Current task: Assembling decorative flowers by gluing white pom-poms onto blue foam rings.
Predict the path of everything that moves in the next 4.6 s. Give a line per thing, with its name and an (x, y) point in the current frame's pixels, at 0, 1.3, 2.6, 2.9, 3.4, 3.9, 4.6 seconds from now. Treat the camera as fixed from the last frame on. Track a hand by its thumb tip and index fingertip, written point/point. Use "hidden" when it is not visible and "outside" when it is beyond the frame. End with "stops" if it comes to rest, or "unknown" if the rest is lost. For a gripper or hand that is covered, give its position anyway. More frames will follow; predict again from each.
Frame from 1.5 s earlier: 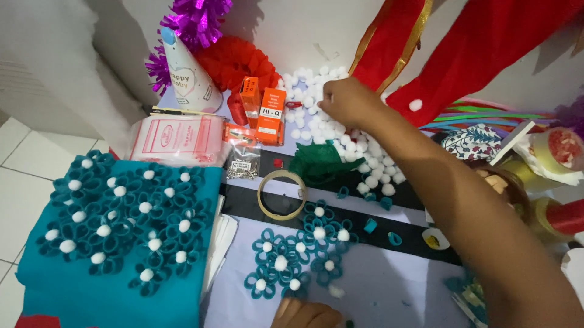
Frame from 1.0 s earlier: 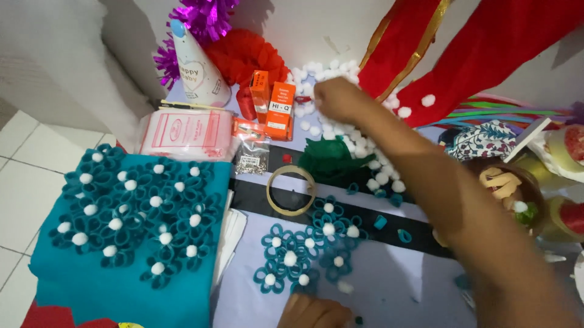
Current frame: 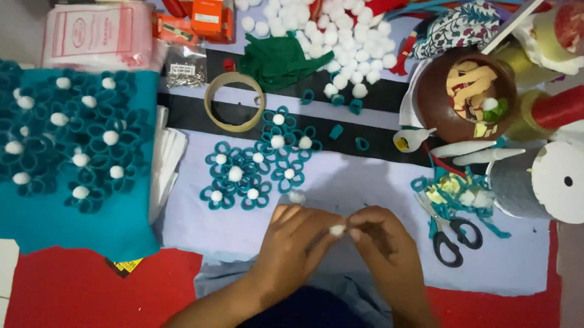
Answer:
white pom-pom: (338, 231) hidden hidden (427, 210) stops
blue foam ring: (336, 132) hidden (351, 158) (369, 164) (366, 179) (362, 197) (358, 224)
blue foam ring: (361, 144) hidden (360, 147) (381, 168) (381, 168) (378, 200) (351, 185)
left hand: (337, 236)/(341, 224) (297, 215)/(297, 201) (303, 229)/(308, 219) (318, 229)/(324, 208) (356, 168)/(371, 141) (361, 211)/(362, 193) (359, 233)/(357, 217)
right hand: (355, 236)/(352, 223) (346, 143)/(343, 132) (370, 152)/(365, 143) (400, 203)/(399, 189) (437, 225)/(440, 216) (382, 242)/(394, 209) (361, 244)/(371, 223)

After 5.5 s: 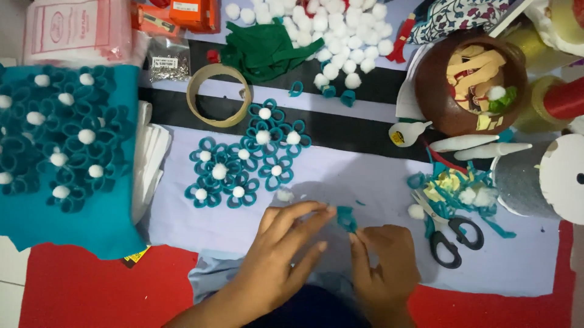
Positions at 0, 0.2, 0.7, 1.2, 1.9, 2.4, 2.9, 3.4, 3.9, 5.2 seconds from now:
ragged white pom-pom scrap: (285, 195) (285, 195) (285, 195) (285, 195) hidden hidden (289, 199) (330, 231) (489, 226) hidden
blue foam ring: (348, 224) (344, 227) (339, 214) (334, 207) (327, 197) stops
small white glue bottle with yellow label: (407, 133) (407, 133) (407, 133) (407, 133) (407, 133) (407, 133) (407, 133) (407, 133) (407, 133) (410, 155)
black-handled scissors: (444, 229) (444, 229) (444, 229) (451, 225) (447, 223) (438, 232) (434, 235) (441, 235) (402, 223) (402, 223)
left hand: (323, 249)/(333, 212) (321, 247)/(340, 220) (296, 240)/(302, 214) (347, 230)/(352, 203) (325, 223)/(329, 208) (292, 205)/(290, 188) (282, 207)/(285, 184) (324, 243)/(322, 229) (344, 254)/(351, 241) (302, 229)/(308, 220)
right hand: (352, 240)/(359, 236) (346, 242)/(355, 237) (340, 204)/(347, 196) (452, 250)/(467, 245) (440, 256)/(469, 237) (434, 270)/(461, 252) (432, 271)/(455, 248) (446, 267)/(480, 248) (507, 238)/(517, 232) (401, 167)/(406, 158)

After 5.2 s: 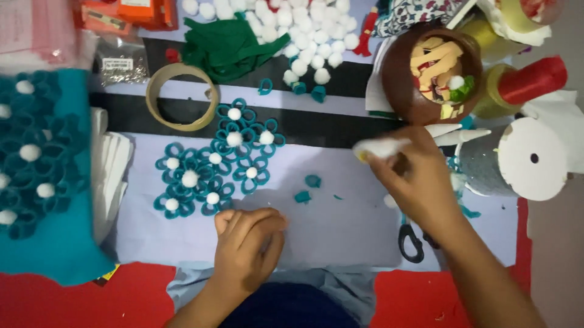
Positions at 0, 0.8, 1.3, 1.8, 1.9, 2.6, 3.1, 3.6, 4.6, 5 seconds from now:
blue foam ring: (302, 197) (310, 214) (316, 227) (327, 245) (327, 245) (327, 247) (327, 246) (325, 246) stops
small white glue bottle with yellow label: (379, 149) (385, 231) (389, 247) (413, 263) (418, 264) (432, 268) (437, 266) (438, 272) (436, 278) (430, 275)
left hand: (279, 230)/(284, 221) (298, 202)/(297, 188) (306, 235)/(306, 228) (309, 250)/(311, 246) (308, 250)/(310, 245) (305, 252)/(310, 252) (301, 249)/(308, 252) (298, 251)/(304, 249) stops
right hand: (370, 161)/(375, 151) (388, 231)/(376, 222) (396, 256)/(393, 236) (418, 271)/(413, 254) (426, 269)/(418, 257) (427, 276)/(423, 264) (425, 278)/(421, 276) (431, 278)/(424, 266) (479, 264)/(477, 254) (435, 282)/(448, 272)

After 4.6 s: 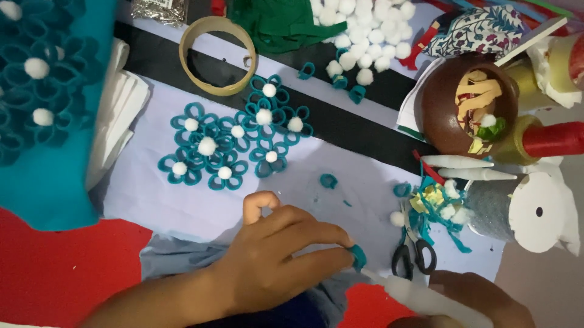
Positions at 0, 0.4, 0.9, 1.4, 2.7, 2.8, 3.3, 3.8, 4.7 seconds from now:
blue foam ring: (358, 257) (355, 258) (357, 261) (360, 262) (311, 223) (311, 225) (310, 224) (311, 218) (332, 237)
blue foam ring: (328, 181) (328, 181) (328, 181) (328, 181) (328, 181) (328, 181) (328, 181) (329, 185) (343, 240)
small white glue bottle with yellow label: (433, 302) (428, 299) (435, 296) (432, 305) (412, 224) (413, 210) (391, 194) stops
left hand: (339, 257)/(348, 260) (336, 259)/(345, 260) (341, 261)/(348, 263) (341, 263)/(348, 267) (303, 236)/(304, 231) (303, 241)/(305, 236) (302, 235)/(304, 231) (300, 229)/(305, 222) (312, 247)/(326, 239)
right hand: (481, 300)/(477, 288) (433, 308)/(444, 299) (430, 300)/(429, 295) (414, 315)/(425, 299) (389, 232)/(394, 213) (391, 215)/(400, 201) (371, 200)/(410, 182) (344, 212)/(334, 187) (348, 258)/(343, 249)

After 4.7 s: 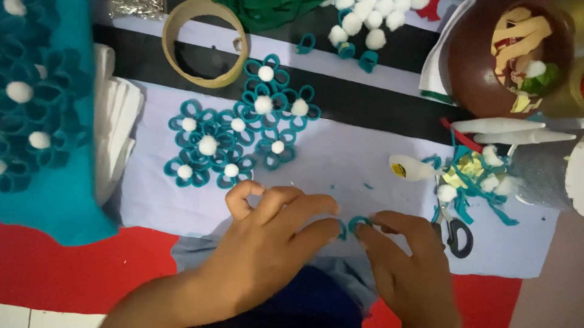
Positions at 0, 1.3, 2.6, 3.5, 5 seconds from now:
blue foam ring: (340, 229) hidden (328, 214) (331, 216) (339, 198)
blue foam ring: (360, 225) (360, 241) (337, 216) (342, 216) (350, 199)
left hand: (319, 241)/(334, 232) (341, 247)/(346, 243) (320, 223)/(325, 205) (324, 223)/(325, 208) (217, 197)/(208, 181)
right hand: (366, 246)/(358, 236) (363, 258)/(359, 254) (332, 236)/(341, 217) (346, 232)/(346, 208) (397, 249)/(397, 216)

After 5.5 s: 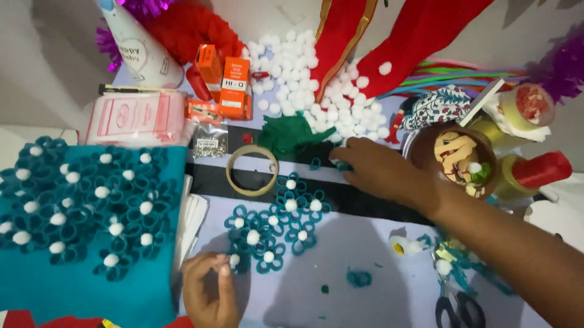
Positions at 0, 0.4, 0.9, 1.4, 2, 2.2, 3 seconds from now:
blue foam ring: (353, 278) (353, 278) (353, 278) (353, 278) (353, 278) (361, 281) (364, 284)
blue foam ring: (316, 163) (316, 163) (315, 162) (341, 217) (380, 295) (378, 299) (379, 292)
left hand: (228, 270)/(224, 260) (228, 267)/(224, 257) (239, 263)/(233, 252) (244, 264)/(238, 256) (342, 289)/(346, 272) (356, 295)/(362, 270) (364, 297)/(366, 271)
right hand: (351, 175)/(335, 160) (354, 162)/(353, 163) (324, 164)/(322, 164) (378, 290)/(366, 272) (384, 310)/(384, 299) (383, 315)/(380, 299) (381, 310)/(377, 295)

